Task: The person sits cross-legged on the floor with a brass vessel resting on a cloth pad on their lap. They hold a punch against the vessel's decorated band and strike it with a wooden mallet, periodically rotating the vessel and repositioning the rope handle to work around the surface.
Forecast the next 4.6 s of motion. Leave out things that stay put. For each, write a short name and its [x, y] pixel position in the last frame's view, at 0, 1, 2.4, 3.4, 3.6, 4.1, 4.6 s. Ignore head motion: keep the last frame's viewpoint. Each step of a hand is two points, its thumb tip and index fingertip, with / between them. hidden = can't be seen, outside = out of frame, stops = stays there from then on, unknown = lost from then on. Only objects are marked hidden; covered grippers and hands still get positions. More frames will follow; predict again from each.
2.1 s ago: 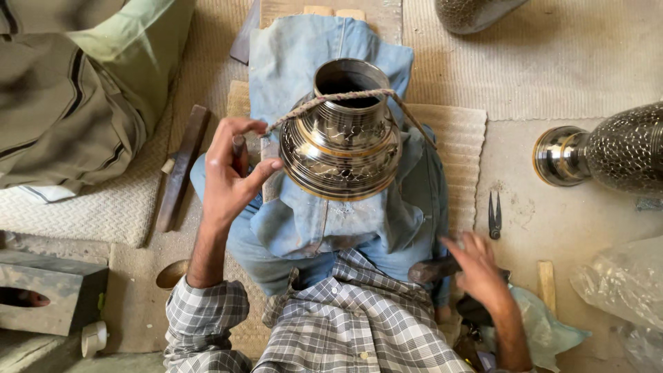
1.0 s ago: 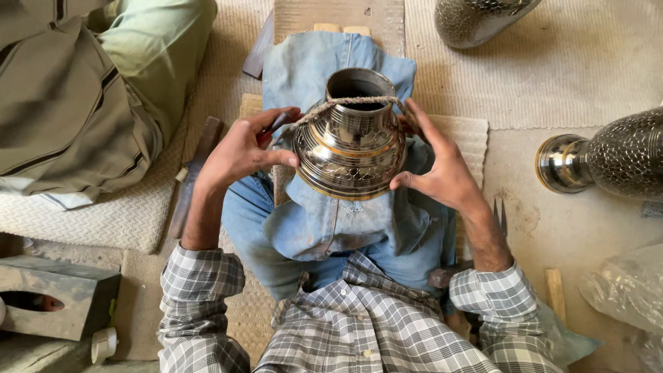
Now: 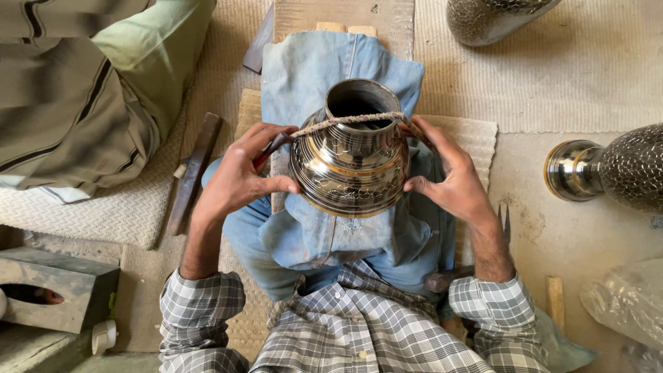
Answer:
engraved brass vessel: [352, 152] [351, 154] [355, 185] stops
metal punch with red band: [267, 152] [266, 157] [457, 148] [455, 159] [454, 160] [453, 165] [453, 167]
dark wooden mallet: [445, 280] [445, 280] [558, 285] [550, 226] [551, 244] [518, 196] [518, 196]
left hand: [301, 195]/[294, 133] [301, 198]/[289, 135] [441, 148]/[477, 129] [441, 164]/[463, 146] [439, 165]/[463, 148] [435, 167]/[460, 157] [431, 168]/[485, 158]
right hand: [399, 192]/[414, 118] [399, 199]/[416, 110] [477, 256]/[512, 241] [484, 239]/[552, 228] [497, 240]/[570, 242] [459, 225]/[534, 206] [458, 223]/[519, 205]

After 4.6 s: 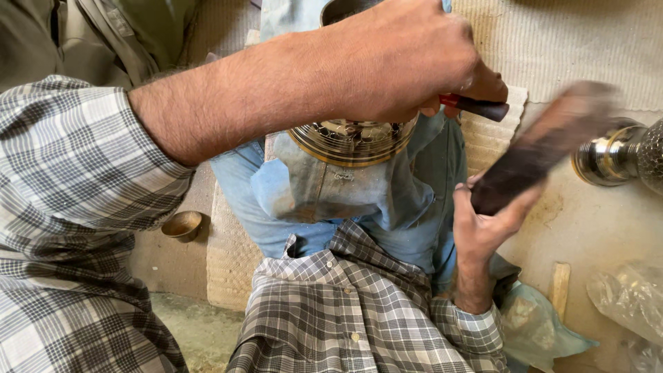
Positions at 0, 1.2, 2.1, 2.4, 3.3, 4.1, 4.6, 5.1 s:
metal punch with red band: [464, 104] [454, 117] [432, 126] [420, 128] [405, 136] [416, 131] [316, 3] [416, 48]
dark wooden mallet: [539, 153] [547, 182] [535, 187] [528, 228] [530, 239] [519, 184] [529, 209] [556, 128]
left hand: [438, 104]/[505, 91] [431, 119]/[498, 108] [405, 134]/[466, 125] [397, 139]/[464, 129] [385, 145]/[442, 153] [387, 129]/[439, 121] [334, 40]/outside [415, 66]/[431, 4]
right hand: [464, 186]/[538, 166] [469, 182]/[559, 180] [468, 186]/[548, 188] [477, 190]/[559, 202] [491, 185]/[511, 183] [492, 184]/[537, 183] [453, 183]/[488, 184] [474, 176]/[515, 162]

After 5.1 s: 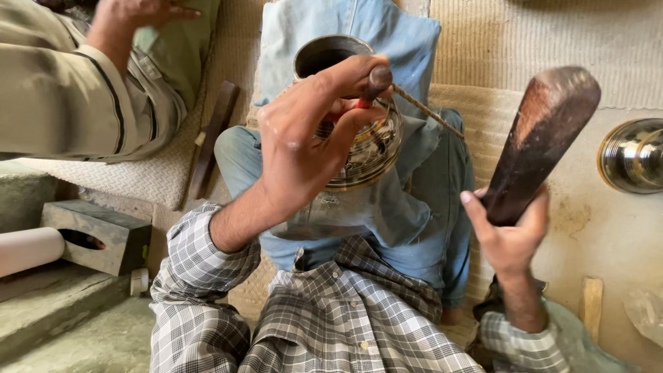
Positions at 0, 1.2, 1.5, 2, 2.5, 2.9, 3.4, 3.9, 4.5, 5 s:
metal punch with red band: [370, 92] [421, 88] [438, 105] [438, 110] [406, 99] [361, 99] [354, 104] [419, 111] [428, 124] [427, 132]
dark wooden mallet: [534, 150] [560, 95] [512, 125] [583, 181] [582, 108] [573, 86] [496, 87] [506, 119] [551, 143] [563, 158]
left hand: [375, 105]/[373, 57] [389, 100]/[434, 55] [397, 117]/[452, 69] [381, 106]/[458, 79] [385, 112]/[407, 80] [362, 107]/[356, 76] [364, 111]/[354, 78] [371, 117]/[432, 74] [374, 107]/[452, 91] [369, 120]/[437, 105]
right hand: [467, 194]/[509, 179] [526, 160]/[577, 94] [511, 179]/[569, 136] [515, 185]/[615, 163] [539, 153]/[571, 100] [532, 130]/[529, 94] [573, 148]/[573, 103] [519, 163]/[574, 119] [498, 195]/[577, 169] [503, 186]/[554, 163]

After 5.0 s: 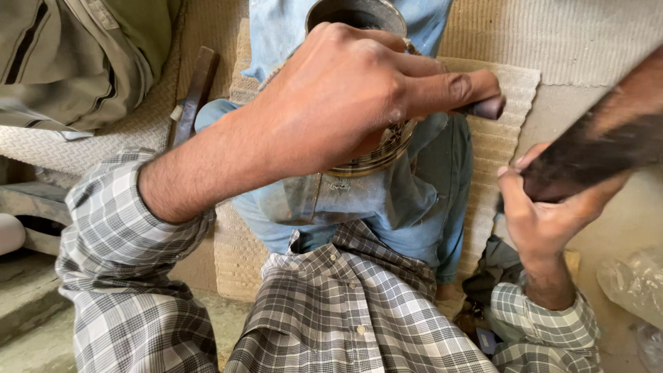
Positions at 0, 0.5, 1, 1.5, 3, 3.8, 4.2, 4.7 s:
metal punch with red band: [471, 108] [403, 65] [367, 71] [439, 101] [378, 55] [442, 103] [441, 156] [441, 151]
dark wooden mallet: [596, 137] [559, 72] [531, 47] [543, 104] [636, 78] [662, 163] [611, 212] [643, 223]
left hand: [398, 93]/[490, 75] [387, 72]/[403, 42] [380, 76]/[366, 14] [394, 105]/[465, 59] [364, 69]/[374, 15] [395, 106]/[453, 69] [404, 142]/[466, 136] [388, 139]/[465, 127]
right hand: [520, 165]/[596, 143] [586, 135]/[623, 94] [582, 119]/[627, 51] [563, 161]/[640, 118] [581, 129]/[657, 53] [585, 167]/[662, 121] [534, 174]/[593, 171] [594, 196]/[648, 197]

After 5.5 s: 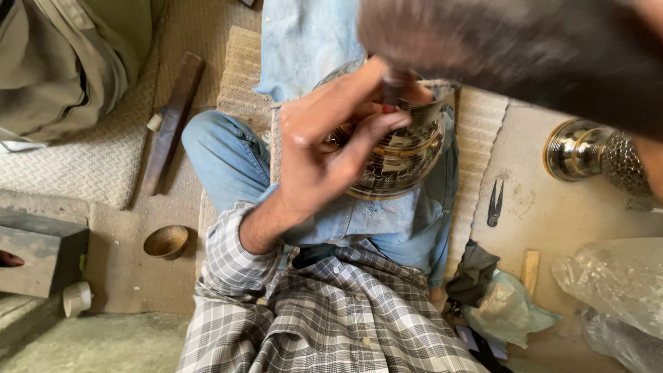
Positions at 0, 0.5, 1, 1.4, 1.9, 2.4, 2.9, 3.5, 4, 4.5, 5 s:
metal punch with red band: [392, 93] hidden hidden hidden [339, 73] [408, 75] [410, 82] hidden hidden hidden [400, 83]
dark wooden mallet: [518, 52] [429, 56] [433, 97] [413, 119] [468, 89] [520, 107] [504, 107] [454, 100] [448, 93] [450, 124] [512, 96]
left hand: [402, 112]/[402, 58] [309, 104]/[255, 50] [322, 96]/[310, 78] [307, 103]/[277, 64] [341, 72]/[341, 42] [368, 79]/[413, 59] [368, 80]/[403, 66] [312, 84]/[308, 51] [309, 96]/[263, 53] [340, 106]/[321, 78] [367, 82]/[403, 58]
right hand: [554, 122]/[547, 84] [535, 127]/[489, 42] [531, 142]/[508, 84] [502, 161]/[515, 118] [528, 154]/[535, 94] [513, 151]/[559, 118] [523, 145]/[544, 107] [529, 158]/[547, 70] [568, 147]/[535, 85] [561, 150]/[520, 111] [566, 148]/[608, 87]

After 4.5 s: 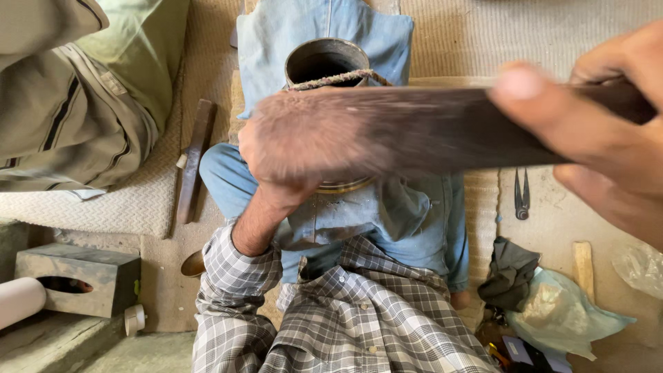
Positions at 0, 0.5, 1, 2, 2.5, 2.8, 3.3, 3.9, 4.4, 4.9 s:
metal punch with red band: hidden [376, 102] [412, 115] hidden hidden hidden hidden [435, 134] [251, 87] [248, 238]
dark wooden mallet: [440, 130] [502, 92] [509, 115] [490, 83] [469, 116] [473, 116] [531, 108] outside [585, 104] [487, 191]
left hand: [337, 130]/[314, 110] [351, 107]/[370, 82] [355, 130]/[413, 89] [340, 122]/[343, 98] [347, 129]/[310, 96] [350, 143]/[328, 112] [357, 116]/[363, 95] [380, 141]/[431, 116] [289, 97]/[263, 71] [251, 230]/[237, 218]
right hand: [567, 135]/[494, 106] [581, 132]/[584, 67] [561, 132]/[576, 90] [589, 137]/[540, 73] [592, 143]/[514, 99] [598, 141]/[547, 85] [601, 141]/[586, 76] [608, 166]/[600, 141] [582, 132]/[657, 90] [472, 205]/[511, 176]

